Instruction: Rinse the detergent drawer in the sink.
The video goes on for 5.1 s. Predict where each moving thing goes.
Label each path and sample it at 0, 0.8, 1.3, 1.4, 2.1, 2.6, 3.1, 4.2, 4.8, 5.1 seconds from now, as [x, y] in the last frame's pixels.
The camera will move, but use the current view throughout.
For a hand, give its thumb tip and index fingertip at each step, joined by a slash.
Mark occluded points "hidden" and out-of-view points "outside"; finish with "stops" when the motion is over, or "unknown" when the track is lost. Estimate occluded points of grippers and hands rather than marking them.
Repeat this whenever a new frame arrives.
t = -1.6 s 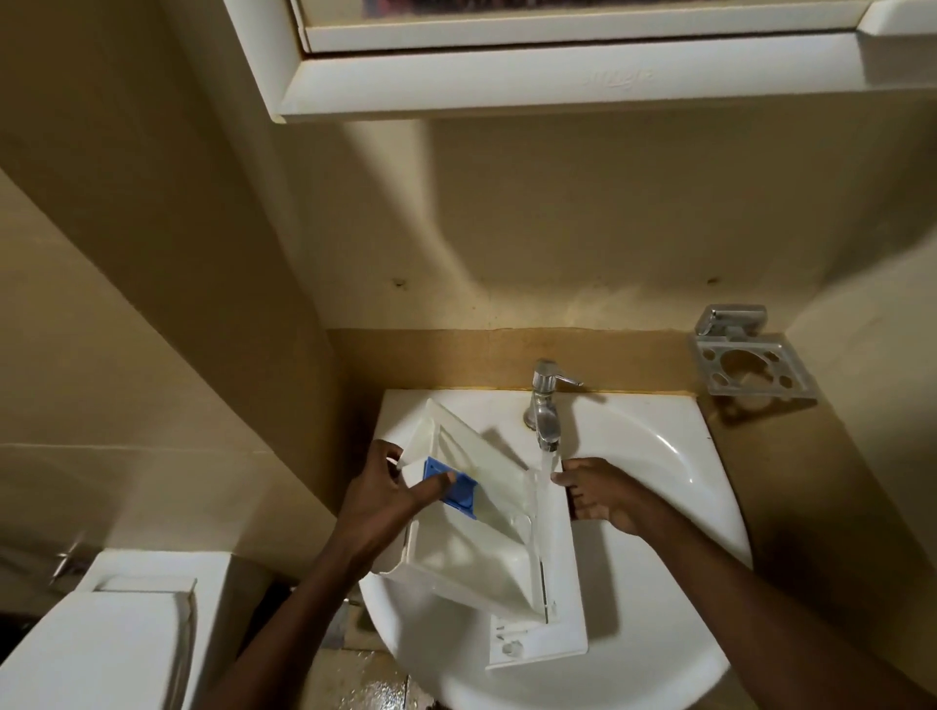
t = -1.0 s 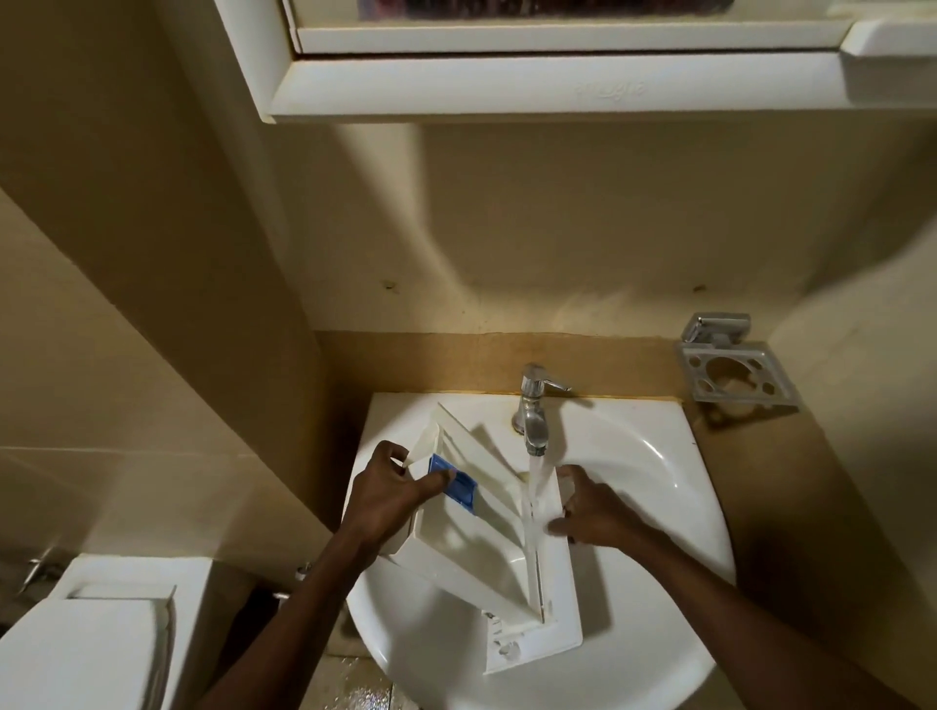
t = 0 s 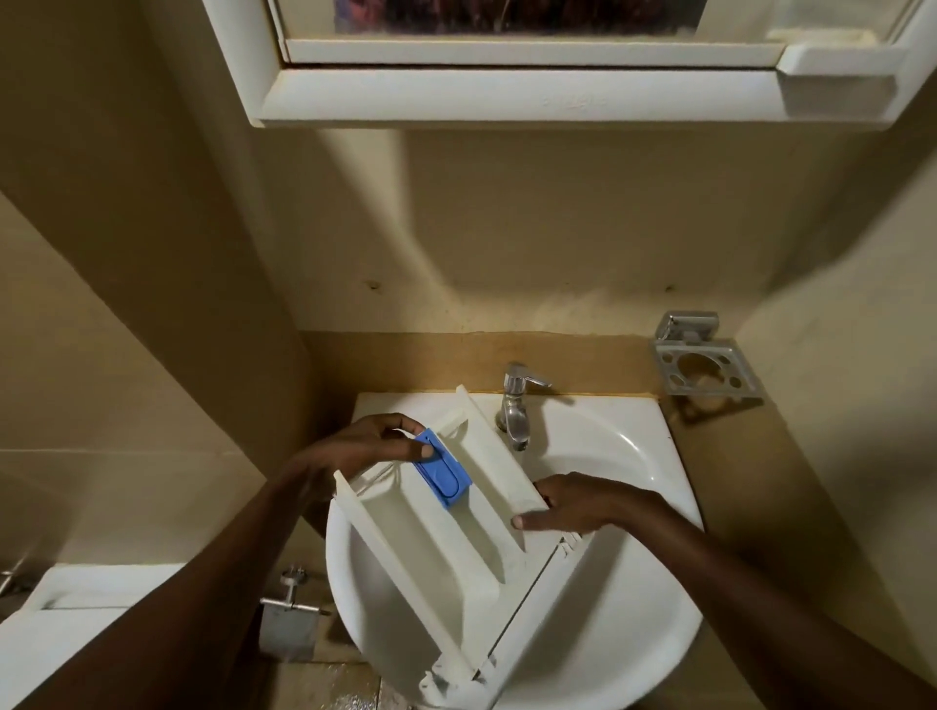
white detergent drawer with blue insert: [461, 549] [495, 564] [517, 546] [515, 551] [506, 557] [481, 599] [488, 590] [496, 563] [474, 516] [470, 510]
left hand: [441, 463]/[433, 444] [429, 456]/[418, 475] [457, 521]/[455, 485] [454, 521]/[455, 483] [445, 524]/[452, 493] [444, 551]/[461, 525] [423, 471]/[438, 507] [478, 470]/[418, 458] [561, 477]/[501, 381] [556, 467]/[496, 377]
right hand: [506, 522]/[510, 508] [523, 539]/[526, 535] [548, 511]/[563, 523] [552, 464]/[581, 491] [542, 390]/[533, 384] [505, 559]/[508, 498] [517, 558]/[531, 512] [530, 558]/[529, 547] [524, 515]/[510, 527] [523, 520]/[510, 528]

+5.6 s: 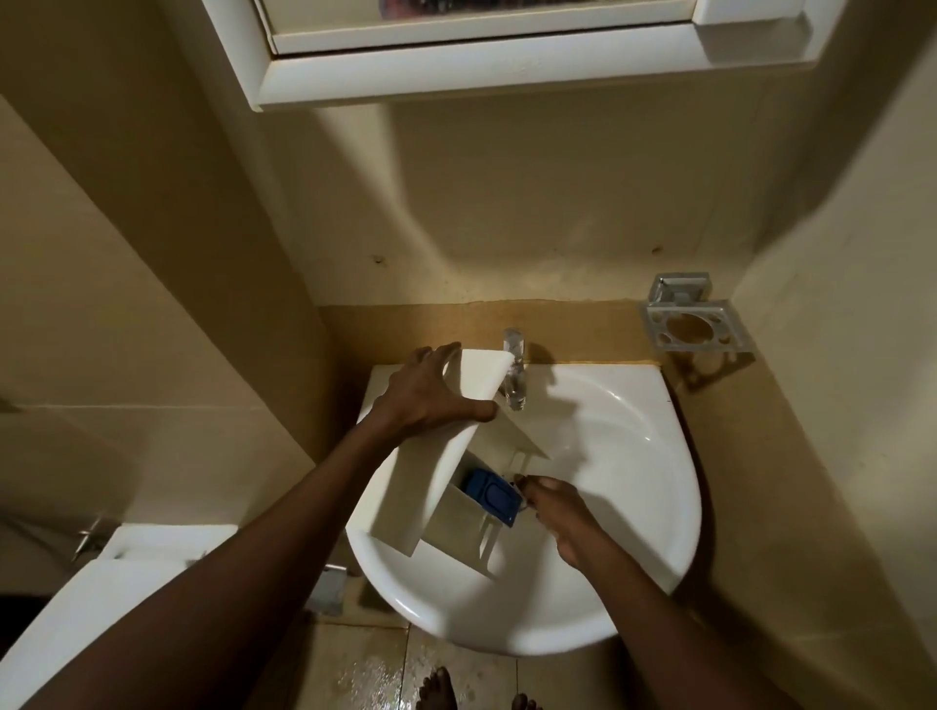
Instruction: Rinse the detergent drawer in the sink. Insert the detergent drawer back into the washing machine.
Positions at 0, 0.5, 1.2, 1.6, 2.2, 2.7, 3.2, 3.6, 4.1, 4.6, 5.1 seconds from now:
white detergent drawer with blue insert: [447, 463] [427, 486] [240, 634] outside outside hidden hidden hidden hidden hidden hidden
left hand: [503, 411]/[457, 341] [457, 416]/[408, 364] [170, 564]/[148, 515] outside unknown
right hand: [517, 479]/[509, 488] [506, 514]/[490, 455] [376, 612]/[335, 559] outside outside unknown

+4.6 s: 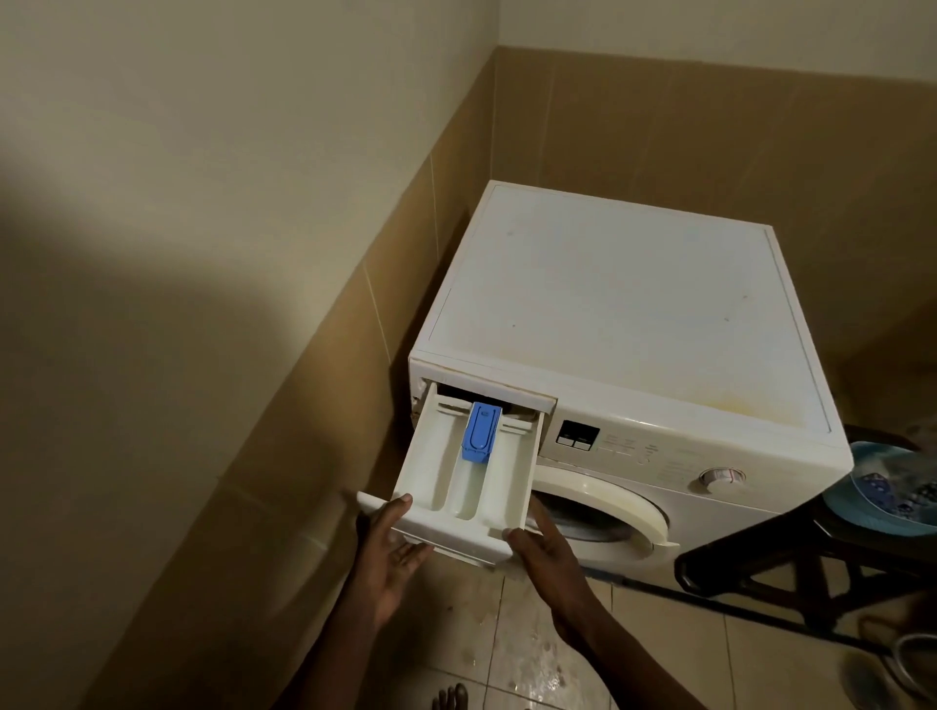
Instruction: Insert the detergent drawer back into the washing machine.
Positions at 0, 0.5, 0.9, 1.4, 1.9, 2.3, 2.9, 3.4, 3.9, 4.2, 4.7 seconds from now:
left hand: [415, 508]/[401, 499] [409, 499]/[396, 486] [405, 499]/[399, 489] [401, 494]/[389, 484] [397, 497]/[386, 487] [407, 509]/[392, 495] [421, 507]/[408, 503] [410, 513]/[412, 502] [393, 494]/[389, 488] [398, 494]/[388, 487] [405, 499]/[402, 492]
right hand: [507, 532]/[523, 492] [511, 520]/[526, 489] [505, 512]/[526, 484] [504, 510]/[524, 480] [501, 509]/[522, 480] [508, 514]/[527, 485] [516, 513]/[531, 476] [510, 521]/[534, 481] [499, 512]/[523, 475] [517, 497]/[528, 469] [526, 500]/[535, 470]

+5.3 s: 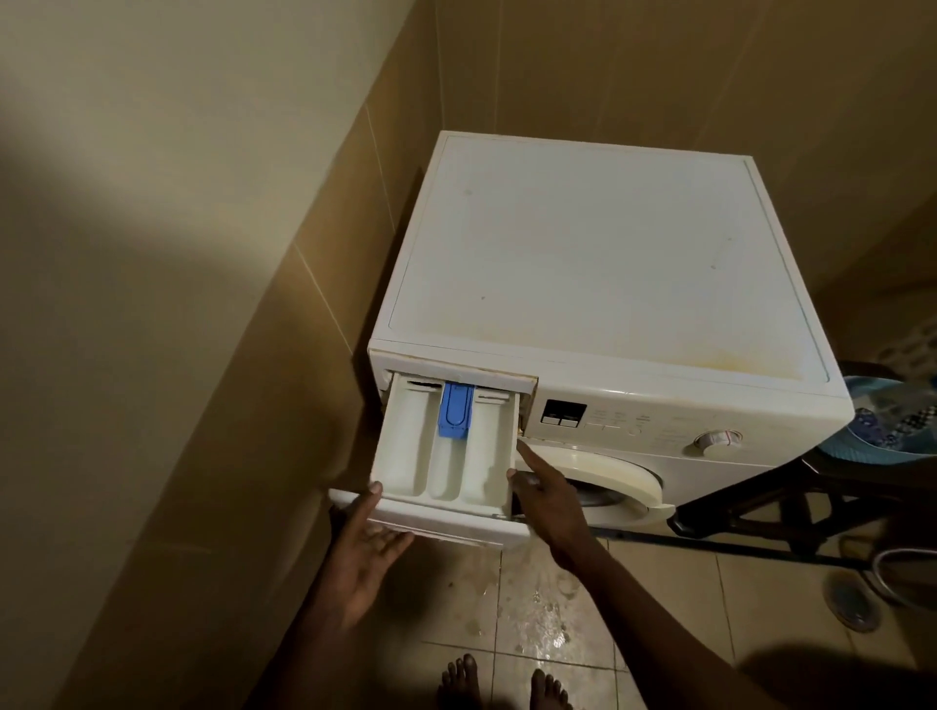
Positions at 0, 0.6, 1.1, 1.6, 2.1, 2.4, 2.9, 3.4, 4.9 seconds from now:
white detergent drawer with blue insert: [444, 461] [443, 455] [442, 448] [444, 415] [447, 391] [446, 388] [455, 388] [448, 418] [449, 423]
left hand: [376, 500]/[377, 485] [383, 478]/[373, 469] [415, 476]/[399, 479] [435, 407]/[416, 417] [443, 367]/[423, 387] [443, 363]/[422, 383] [454, 359]/[451, 369] [444, 401]/[427, 410] [450, 421]/[434, 428]
right hand: [516, 474]/[520, 441] [518, 448]/[522, 421] [469, 509]/[511, 379] [482, 433]/[516, 341] [487, 398]/[518, 343] [489, 393]/[518, 343] [560, 356]/[584, 322] [554, 361]/[584, 322] [568, 363]/[579, 336]

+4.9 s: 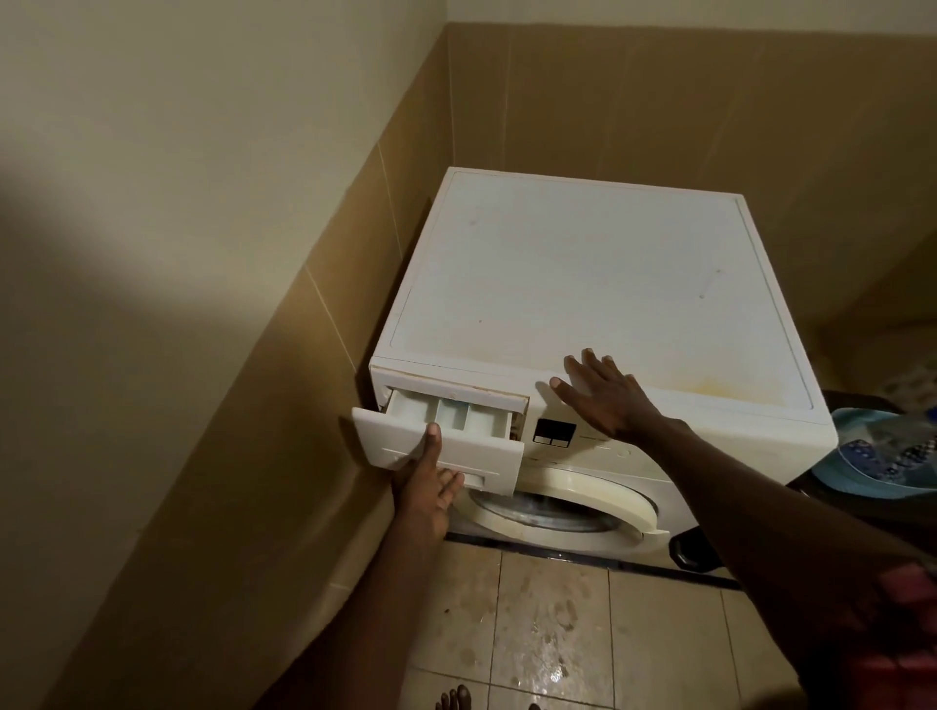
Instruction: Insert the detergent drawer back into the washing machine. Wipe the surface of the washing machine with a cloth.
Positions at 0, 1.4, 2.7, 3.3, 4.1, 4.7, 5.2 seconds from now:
white detergent drawer with blue insert: [442, 438] [445, 415] stops
clear spray bottle with blue nozzle: [892, 445] [892, 445] [892, 445] [890, 435] [840, 451] [909, 425] outside
black and white checkered cloth: [918, 455] [918, 455] [918, 455] [918, 455] [902, 441] outside outside
left hand: [442, 435]/[428, 443] [516, 381]/[510, 383] outside outside/[923, 388] [933, 447]/[924, 415] outside outside
right hand: [556, 382]/[569, 358] [687, 427]/[695, 393] outside outside [881, 448]/[888, 449] outside outside

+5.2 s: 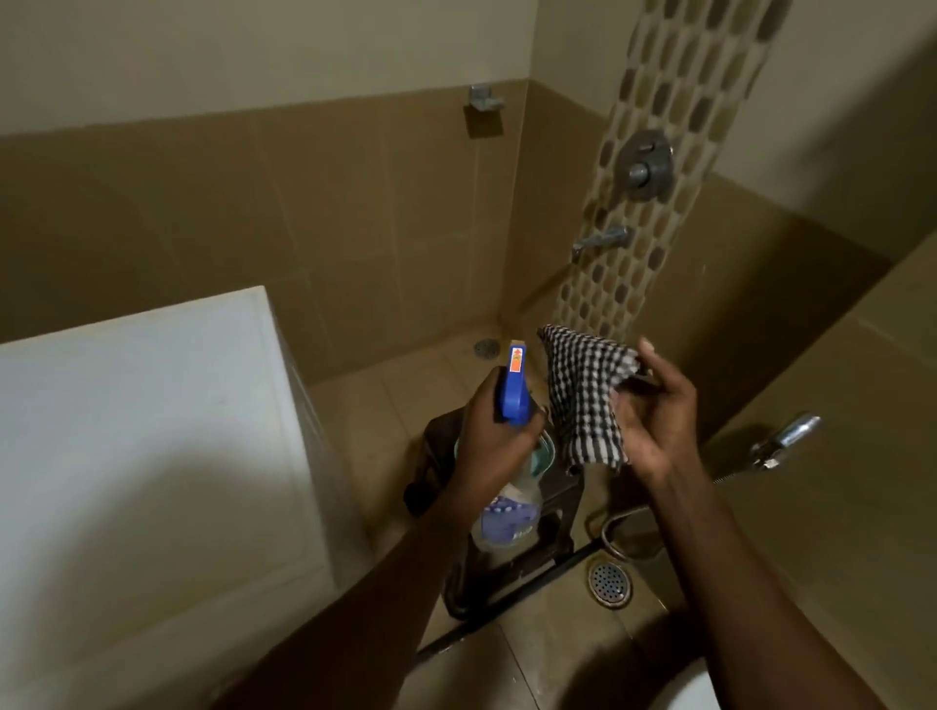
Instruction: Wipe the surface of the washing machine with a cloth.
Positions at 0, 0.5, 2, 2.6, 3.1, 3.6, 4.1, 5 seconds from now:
clear spray bottle with blue nozzle: [509, 471] [405, 608] outside outside outside outside outside outside
black and white checkered cloth: [589, 389] [432, 459] outside outside outside outside outside outside
left hand: [542, 408]/[533, 391] [408, 542]/[399, 502] outside outside outside outside outside outside
right hand: [622, 345]/[587, 339] [399, 440]/[368, 429] outside outside outside outside outside outside

